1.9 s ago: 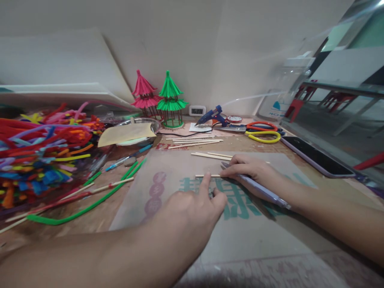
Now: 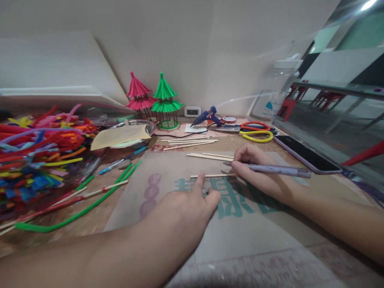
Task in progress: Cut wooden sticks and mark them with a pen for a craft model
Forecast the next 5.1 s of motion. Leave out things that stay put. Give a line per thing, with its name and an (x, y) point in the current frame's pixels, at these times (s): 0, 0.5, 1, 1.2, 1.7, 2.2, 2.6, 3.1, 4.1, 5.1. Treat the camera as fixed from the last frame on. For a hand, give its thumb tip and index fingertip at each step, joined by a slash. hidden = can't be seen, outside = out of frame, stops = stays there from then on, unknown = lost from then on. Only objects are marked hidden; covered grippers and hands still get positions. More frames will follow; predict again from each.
left hand: (192, 205)/(213, 194) (184, 202)/(207, 193) (183, 203)/(203, 195) (183, 203)/(203, 195) (182, 206)/(203, 196) (181, 204)/(203, 194) (182, 204)/(203, 195) (181, 208)/(203, 197) (182, 203)/(202, 195) (182, 202)/(203, 194)
right hand: (231, 162)/(236, 163) (230, 165)/(241, 169) stops

